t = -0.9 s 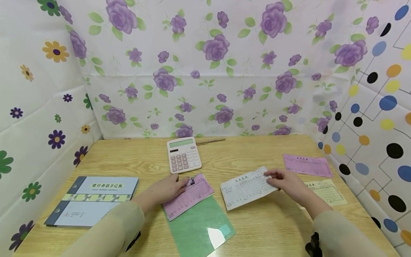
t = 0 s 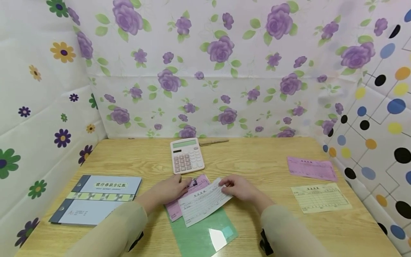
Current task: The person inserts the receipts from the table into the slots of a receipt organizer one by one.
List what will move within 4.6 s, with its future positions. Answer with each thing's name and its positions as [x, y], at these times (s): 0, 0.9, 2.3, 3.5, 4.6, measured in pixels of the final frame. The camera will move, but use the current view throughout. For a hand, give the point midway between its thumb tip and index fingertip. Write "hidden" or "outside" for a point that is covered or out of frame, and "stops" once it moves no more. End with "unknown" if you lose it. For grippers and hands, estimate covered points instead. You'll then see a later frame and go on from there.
white receipt: [204, 202] [193, 206] [190, 201] [192, 196] [192, 196]
right hand: [218, 186] [203, 191] [200, 187] [228, 181] [307, 189]

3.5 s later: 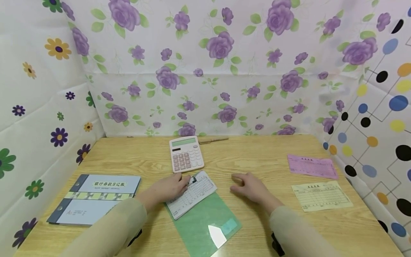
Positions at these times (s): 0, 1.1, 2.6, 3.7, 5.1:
yellow receipt: [322, 196] [322, 196] [298, 192] [300, 192] [270, 179]
right hand: [228, 180] [308, 188] [297, 187] [308, 189] [279, 171]

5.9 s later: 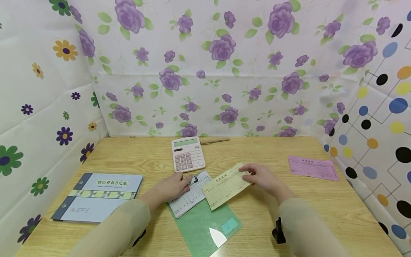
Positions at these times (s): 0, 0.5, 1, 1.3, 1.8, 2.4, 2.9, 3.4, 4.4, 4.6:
yellow receipt: [227, 186] [209, 196] [199, 204] [196, 205] [194, 202] [193, 201] [191, 199] [189, 195] [194, 193] [194, 193]
right hand: [237, 172] [220, 180] [209, 185] [206, 186] [201, 187] [201, 186] [200, 185] [199, 182] [242, 176] [257, 172]

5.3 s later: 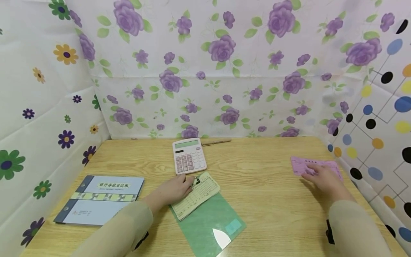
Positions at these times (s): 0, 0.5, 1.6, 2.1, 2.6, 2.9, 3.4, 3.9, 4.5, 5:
pink receipt: [317, 168] [316, 169] [288, 178] [288, 179] [288, 179] [289, 179] [289, 179] [291, 181] [292, 181] [287, 177]
right hand: [298, 169] [296, 173] [273, 181] [291, 175] [298, 178] [297, 179] [297, 178] [301, 178] [303, 178] [296, 171]

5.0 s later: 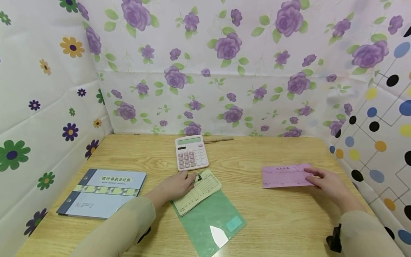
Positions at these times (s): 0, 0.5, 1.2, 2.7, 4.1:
pink receipt: [289, 176] [264, 178] [230, 191] [197, 200] [194, 193]
right hand: [298, 171] [275, 170] [240, 177] [205, 185] [203, 181]

